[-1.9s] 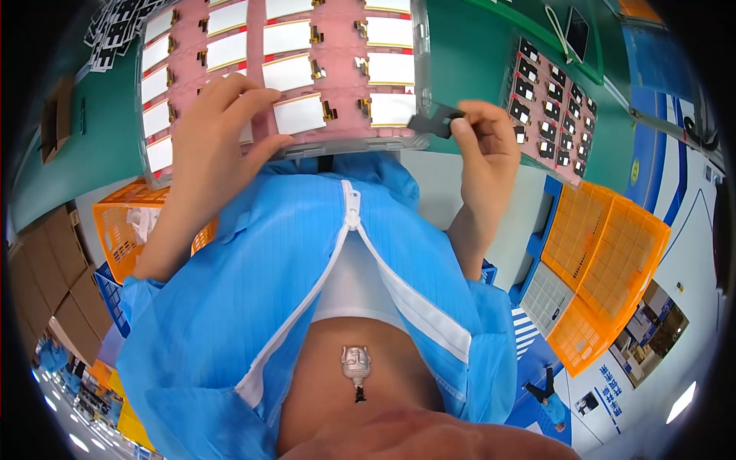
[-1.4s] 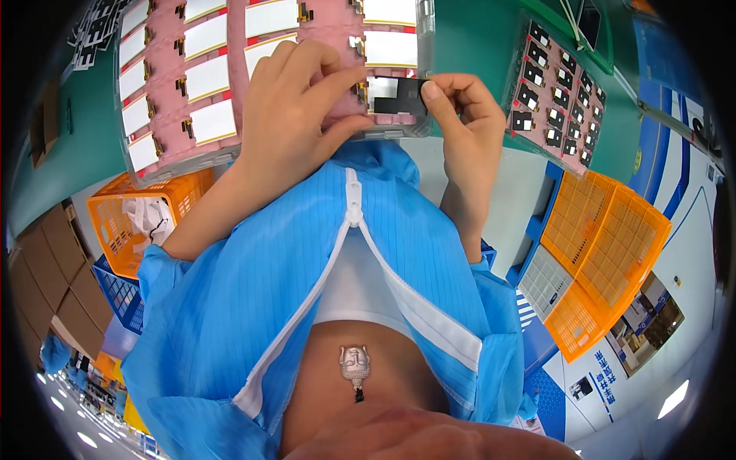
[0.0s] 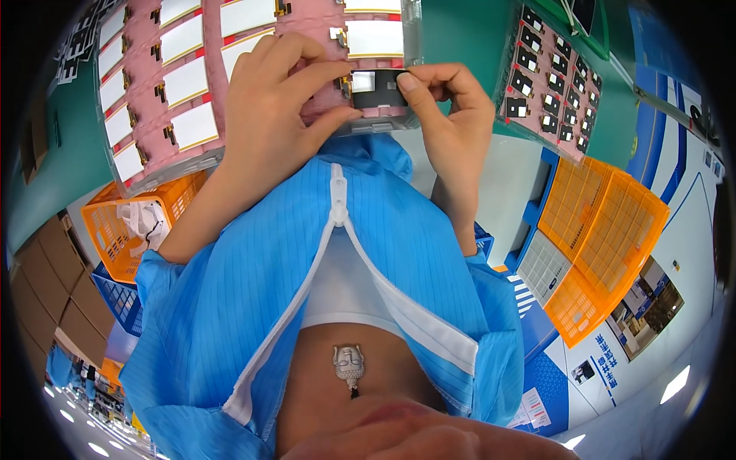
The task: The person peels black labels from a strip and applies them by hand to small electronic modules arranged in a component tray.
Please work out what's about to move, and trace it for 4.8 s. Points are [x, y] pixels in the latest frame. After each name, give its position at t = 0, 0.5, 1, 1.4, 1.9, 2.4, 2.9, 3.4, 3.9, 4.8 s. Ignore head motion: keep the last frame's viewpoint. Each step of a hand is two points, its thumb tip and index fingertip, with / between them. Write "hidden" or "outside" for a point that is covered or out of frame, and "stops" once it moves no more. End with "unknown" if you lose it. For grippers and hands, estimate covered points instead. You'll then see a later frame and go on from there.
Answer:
black die-cut label: outside outside outside outside outside outside [507, 28] [388, 39] stops
left hand: [343, 115]/[347, 67] [338, 111]/[344, 66] [340, 117]/[344, 71] [335, 117]/[343, 66] outside outside outside [329, 61]/[337, 19] [337, 64]/[339, 22] [332, 62]/[347, 19]
right hand: [399, 80]/[410, 77] [396, 82]/[411, 78] [390, 87]/[411, 73] [435, 53]/[445, 37] outside outside [482, 33]/[497, 23] [403, 37]/[408, 30] stops

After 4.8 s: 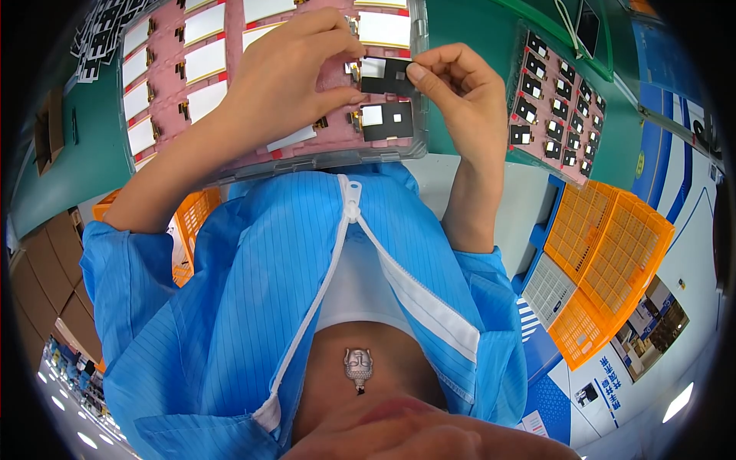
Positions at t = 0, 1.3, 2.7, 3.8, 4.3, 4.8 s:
black die-cut label: [392, 77] [392, 77] [419, 79] [390, 77] stops
right hand: [410, 69]/[417, 61] [402, 74]/[416, 62] [430, 80]/[447, 73] [401, 75]/[415, 65] stops

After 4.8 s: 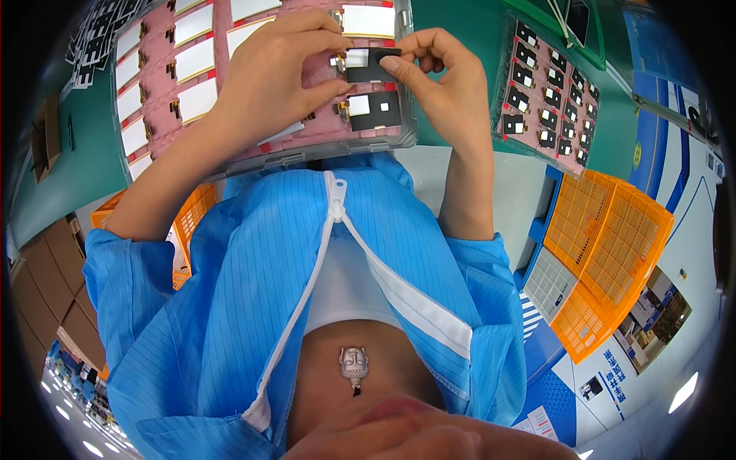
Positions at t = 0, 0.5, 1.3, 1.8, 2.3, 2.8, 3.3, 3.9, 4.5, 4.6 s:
black die-cut label: [375, 66] [374, 65] [390, 62] [376, 64] stops
left hand: [333, 83]/[350, 46] [332, 83]/[347, 45] [335, 81]/[350, 44] [334, 85]/[350, 44] [335, 86]/[354, 44] [336, 83]/[353, 45] [333, 83]/[350, 45] [338, 89]/[357, 48] outside outside
right hand: [384, 64]/[400, 53] [380, 67]/[400, 53] [399, 53]/[410, 47] [388, 54]/[399, 50] [387, 56]/[396, 53] [385, 58]/[397, 52] [381, 64]/[398, 50] [380, 70]/[392, 56] outside outside

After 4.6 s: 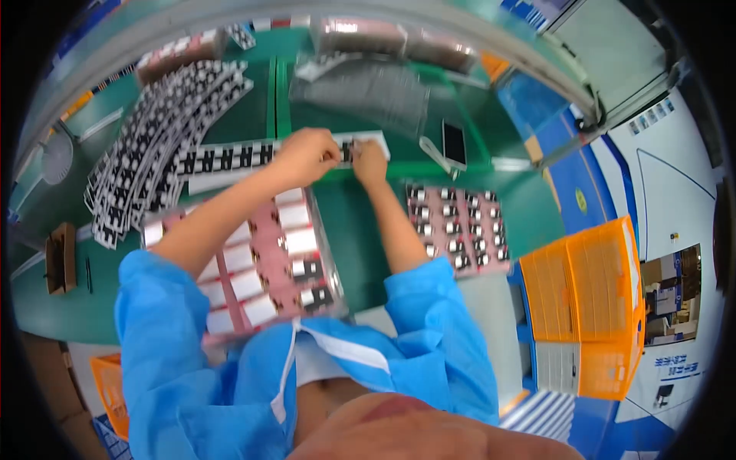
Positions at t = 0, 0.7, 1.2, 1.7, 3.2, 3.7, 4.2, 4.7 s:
black die-cut label: [350, 151] [337, 153] [347, 166] [298, 242] [289, 244] stops
left hand: [329, 167]/[329, 164] [328, 165]/[326, 146] [302, 145]/[303, 138] [280, 254]/[279, 232] [280, 254]/[278, 229] [279, 253]/[280, 227] [280, 253]/[278, 229] [284, 255]/[277, 235]
right hand: [347, 148]/[352, 143] [344, 146]/[345, 144] [366, 160]/[367, 157] [316, 225]/[319, 215] [307, 229]/[311, 226] [305, 229]/[309, 226] [306, 233]/[312, 228] [306, 234]/[318, 210]

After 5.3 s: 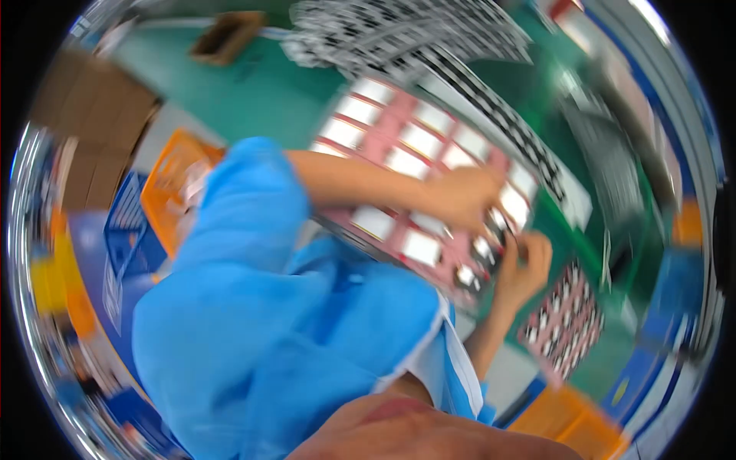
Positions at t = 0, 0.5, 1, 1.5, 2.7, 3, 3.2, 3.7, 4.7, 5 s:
black die-cut label: [501, 225] [530, 241] [509, 230] [506, 232] stops
left hand: [485, 242]/[500, 218] [487, 239]/[492, 218] [477, 221]/[494, 205] [478, 227]/[494, 208] [471, 223]/[495, 207] [472, 224]/[494, 207] [472, 224]/[493, 207] [473, 224]/[493, 207] [470, 226]/[499, 211] [477, 223]/[501, 210]
right hand: [510, 237]/[517, 237] [539, 251]/[544, 247] [517, 232]/[525, 228] [515, 232]/[518, 232] [507, 232]/[512, 230] [506, 233]/[512, 232] [506, 233]/[513, 231] [506, 235]/[513, 233] [501, 238]/[511, 235] [576, 211]/[579, 204]

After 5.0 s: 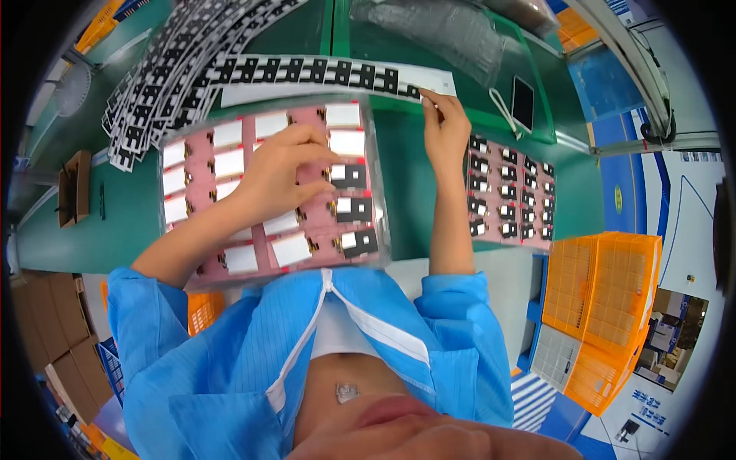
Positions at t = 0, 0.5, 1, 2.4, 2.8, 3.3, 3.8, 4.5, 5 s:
black die-cut label: [408, 91] [408, 91] [410, 96] [348, 147] stops
left hand: [325, 191]/[336, 163] [385, 86]/[390, 81] [389, 77]/[391, 72] [329, 161]/[329, 135] [328, 163]/[329, 134] [328, 162]/[326, 136] [325, 162]/[325, 135] stops
right hand: [424, 100]/[423, 91] [407, 107]/[410, 92] [411, 103]/[412, 101] [364, 138]/[367, 136] [363, 138]/[367, 138] unknown

